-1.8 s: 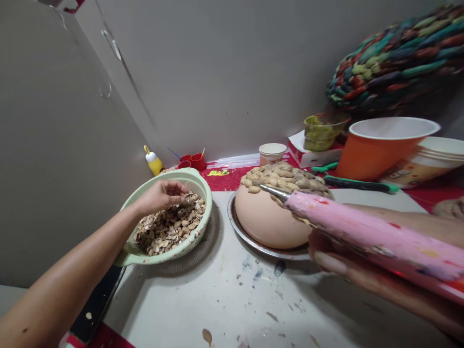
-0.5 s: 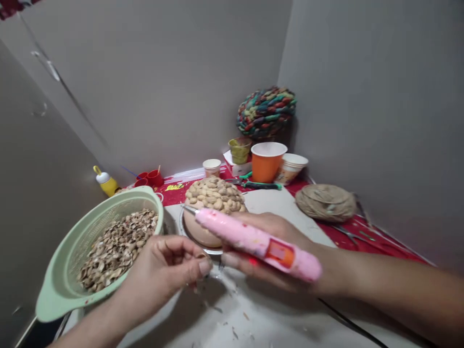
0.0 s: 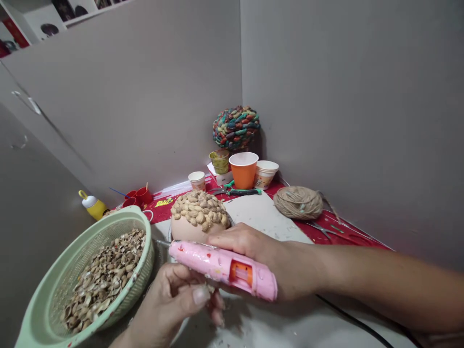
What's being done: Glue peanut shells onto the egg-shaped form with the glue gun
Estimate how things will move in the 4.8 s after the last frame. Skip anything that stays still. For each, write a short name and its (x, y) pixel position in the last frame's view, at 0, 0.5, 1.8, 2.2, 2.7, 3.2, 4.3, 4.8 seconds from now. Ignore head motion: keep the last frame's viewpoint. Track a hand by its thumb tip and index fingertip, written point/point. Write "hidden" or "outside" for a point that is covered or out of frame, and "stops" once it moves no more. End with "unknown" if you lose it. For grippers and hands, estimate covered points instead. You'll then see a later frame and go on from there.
pink hot glue gun: (221, 266) (198, 293) (253, 278) (249, 284) (251, 286) (256, 200) (221, 274) (220, 275)
peanut shell half: (208, 287) (194, 318) (231, 297) (231, 298) (228, 300) (187, 268) (163, 246) (164, 242)
left hand: (211, 295)/(219, 294) (189, 318)/(198, 326) (234, 302)/(224, 286) (232, 305)/(222, 287) (227, 304)/(216, 282) (185, 271)/(179, 258) (162, 249)/(157, 235) (163, 246)/(156, 231)
right hand: (219, 291)/(235, 279) (210, 325)/(220, 300) (241, 304)/(246, 298) (240, 305)/(244, 301) (242, 306)/(249, 306) (225, 226)/(233, 225) (205, 293)/(227, 283) (205, 291)/(227, 284)

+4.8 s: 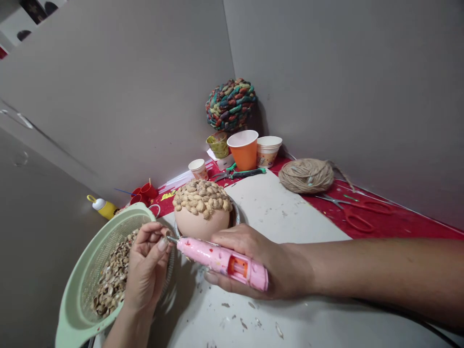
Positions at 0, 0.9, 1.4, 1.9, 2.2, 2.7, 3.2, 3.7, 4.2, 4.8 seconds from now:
left hand: (165, 240)/(158, 227) (169, 241)/(155, 228) (169, 243)/(155, 230) (167, 242)/(153, 229) (166, 242)/(152, 228) (164, 242)/(150, 227) (162, 241)/(148, 226) (161, 241)/(146, 228) (160, 240)/(144, 227) (165, 242)/(150, 228)
right hand: (207, 277)/(229, 269) (209, 275)/(230, 269) (207, 272)/(225, 267) stops

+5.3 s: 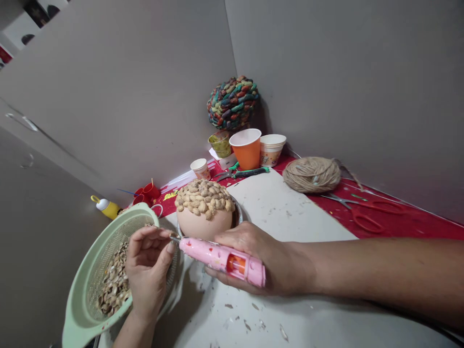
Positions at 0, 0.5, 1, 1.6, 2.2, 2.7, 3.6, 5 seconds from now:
pink hot glue gun: (221, 259) (221, 258) (220, 258) (219, 256) (219, 156) (207, 163) (206, 168) (209, 170)
peanut shell half: (173, 237) (171, 235) (168, 235) (164, 235) (175, 227) (181, 214) (181, 211) (182, 209)
left hand: (171, 244)/(156, 232) (168, 243)/(152, 231) (165, 241)/(149, 231) (160, 240)/(143, 230) (172, 230)/(160, 224) (184, 216)/(175, 215) (184, 213)/(182, 216) (185, 215)/(183, 210)
right hand: (211, 272)/(228, 269) (210, 270)/(229, 267) (211, 269)/(226, 266) (210, 265)/(227, 263) (198, 176)/(185, 164) (193, 177)/(185, 164) (194, 181)/(182, 168) (194, 185)/(184, 170)

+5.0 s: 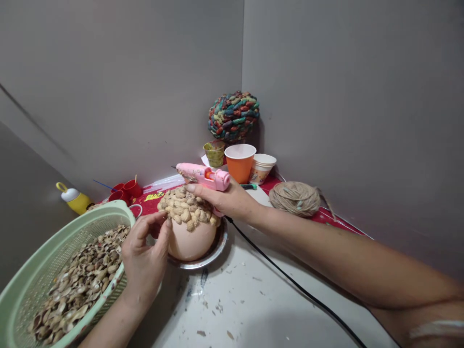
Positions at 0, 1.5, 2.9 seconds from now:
pink hot glue gun: (204, 176) (201, 180) (243, 139)
left hand: (168, 221)/(166, 215) (163, 222)/(157, 202) (48, 257)/(63, 220)
right hand: (185, 189)/(176, 171) (180, 191)/(175, 183) (213, 147)/(211, 147)

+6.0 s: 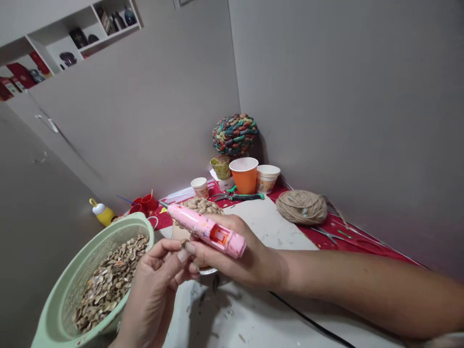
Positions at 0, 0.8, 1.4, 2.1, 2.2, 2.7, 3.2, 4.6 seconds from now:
pink hot glue gun: (207, 230) (199, 238) (195, 249) (198, 238) (198, 235) (204, 242) (211, 249) (197, 245)
peanut shell half: (185, 246) (180, 260) (183, 262) (184, 265) (181, 264) (178, 271) (149, 259) (186, 269)
left hand: (190, 250)/(186, 250) (177, 260)/(173, 255) (182, 270)/(171, 259) (178, 265)/(167, 259) (178, 264)/(166, 259) (174, 266)/(166, 253) (150, 257)/(144, 244) (186, 267)/(185, 239)
right hand: (191, 249)/(203, 252) (184, 261)/(199, 262) (192, 266)/(204, 265) (184, 261)/(199, 265) (182, 260)/(195, 265) (178, 274)/(190, 274) (190, 280)/(211, 279) (189, 266)/(193, 267)

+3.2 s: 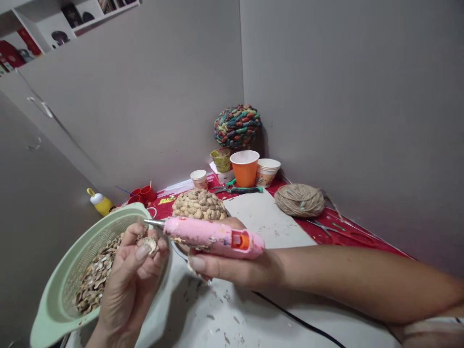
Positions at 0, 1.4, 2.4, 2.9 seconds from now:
pink hot glue gun: (212, 237) (197, 233) (196, 246) (213, 239)
peanut shell half: (149, 246) (186, 256) (187, 260) (165, 247)
left hand: (150, 244)/(143, 231) (185, 254)/(184, 228) (189, 257)/(186, 240) (161, 246)/(160, 228)
right hand: (190, 265)/(211, 265) (188, 253)/(193, 254) (190, 265)/(195, 258) (197, 257)/(213, 252)

